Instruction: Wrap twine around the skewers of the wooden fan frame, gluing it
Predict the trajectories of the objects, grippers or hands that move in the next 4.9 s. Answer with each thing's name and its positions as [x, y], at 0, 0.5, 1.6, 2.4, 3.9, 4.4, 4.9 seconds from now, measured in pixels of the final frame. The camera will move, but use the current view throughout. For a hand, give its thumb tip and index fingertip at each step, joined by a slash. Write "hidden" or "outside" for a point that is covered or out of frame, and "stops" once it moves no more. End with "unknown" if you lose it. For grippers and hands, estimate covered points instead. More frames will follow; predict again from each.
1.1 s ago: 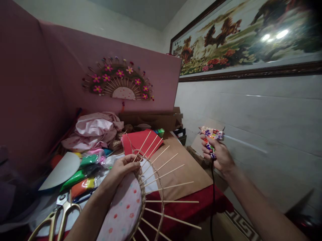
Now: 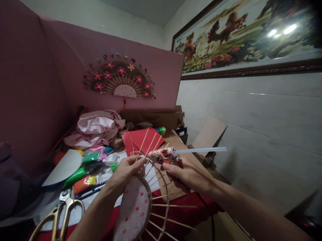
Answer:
floral patterned hot glue gun: [167, 155] [163, 156] [161, 155] [161, 155] [161, 156] [164, 153] [192, 137]
right hand: [164, 164]/[172, 178] [161, 164]/[169, 179] [160, 163]/[167, 177] [161, 163]/[168, 177] [161, 164]/[168, 178] [163, 161]/[166, 174] [188, 143]/[185, 149]

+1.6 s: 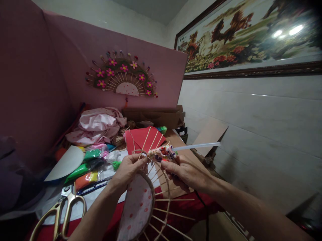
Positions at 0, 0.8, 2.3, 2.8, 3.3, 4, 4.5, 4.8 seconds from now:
floral patterned hot glue gun: [165, 153] [165, 154] [165, 154] [168, 152] [196, 136] [193, 145] [166, 154] [165, 154]
right hand: [163, 161]/[169, 175] [164, 162]/[170, 176] [164, 162]/[170, 177] [166, 159]/[169, 173] [191, 142]/[188, 149] [191, 151]/[185, 158] [164, 161]/[167, 174] [163, 161]/[168, 175]

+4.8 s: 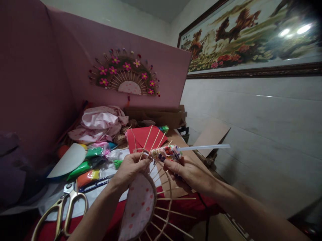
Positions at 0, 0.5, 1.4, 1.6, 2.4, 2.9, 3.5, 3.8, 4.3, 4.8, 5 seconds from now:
floral patterned hot glue gun: [168, 153] [167, 154] [169, 152] [169, 152] [201, 137] [182, 153] [184, 153] stops
left hand: [151, 159]/[148, 168] [151, 159]/[148, 167] [152, 159]/[148, 167] [152, 159]/[148, 168] [148, 156]/[143, 164] [147, 155]/[143, 163] [152, 160]/[150, 166] [152, 160]/[150, 167] [151, 155]/[150, 165] [152, 156]/[149, 166] [151, 156]/[147, 164]
right hand: [166, 161]/[171, 175] [166, 161]/[171, 175] [167, 158]/[170, 174] [167, 158]/[170, 174] [196, 138]/[193, 142] [186, 147]/[187, 144] [153, 156]/[155, 159] [153, 156]/[155, 159] [154, 156]/[156, 158] [157, 151]/[158, 153] [161, 150]/[160, 152]

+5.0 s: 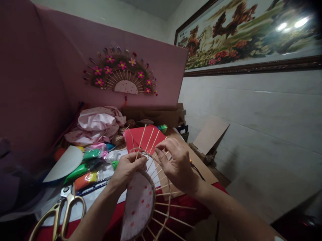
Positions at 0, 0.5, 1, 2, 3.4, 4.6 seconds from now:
strand of jute twine: [133, 143] [134, 142] [135, 151] [128, 148] [131, 139] [141, 138]
left hand: [148, 157]/[144, 165] [149, 159]/[143, 168] [150, 160]/[146, 168] [148, 159]/[145, 165] [146, 155]/[142, 151] [148, 158]/[145, 155]
right hand: [158, 151]/[157, 153] [146, 144]/[146, 146] [138, 152]/[141, 150] [131, 152]/[129, 151] [136, 135]/[139, 133] [152, 145]/[154, 145]

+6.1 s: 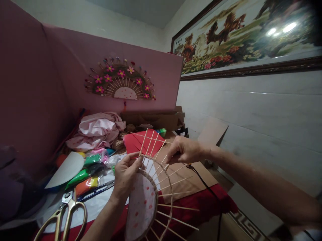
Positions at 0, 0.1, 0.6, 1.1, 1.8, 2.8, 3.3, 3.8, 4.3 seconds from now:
wooden skewer fan frame with dotted fabric base: [154, 191] [155, 192] [155, 194] [157, 196] [157, 196] [157, 195] [157, 195] [158, 196] [159, 197]
strand of jute twine: [148, 137] [148, 136] [150, 135] [148, 133] [147, 131] [150, 131] [150, 130] [147, 134] [146, 136]
left hand: [143, 157]/[141, 154] [143, 157]/[142, 154] [144, 157]/[144, 155] [145, 159]/[145, 157] [147, 160]/[145, 157] [146, 159]/[144, 155] [146, 159]/[145, 155] [147, 160]/[146, 156] [149, 161]/[148, 160]
right hand: [170, 162]/[167, 164] [171, 161]/[168, 164] [174, 151]/[173, 154] [166, 136]/[167, 137] [164, 128]/[166, 131] [176, 139]/[178, 143] [174, 138]/[176, 140] [166, 131]/[164, 132] [163, 129]/[162, 129]

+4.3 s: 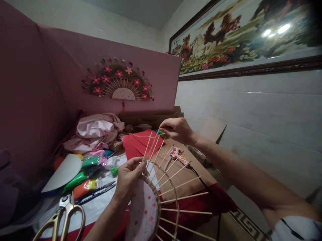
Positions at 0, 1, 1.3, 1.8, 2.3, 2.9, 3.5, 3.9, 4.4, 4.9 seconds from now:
strand of jute twine: [144, 137] [146, 136] [146, 141] [143, 146] stops
right hand: [161, 129]/[161, 130] [169, 133]/[168, 135] [164, 139]/[165, 141] [164, 175]/[165, 175] [165, 164]/[159, 166] [161, 161]/[155, 156] [162, 153]/[162, 146] [191, 119]/[190, 123] [160, 153]/[155, 152] [151, 159]/[153, 159]

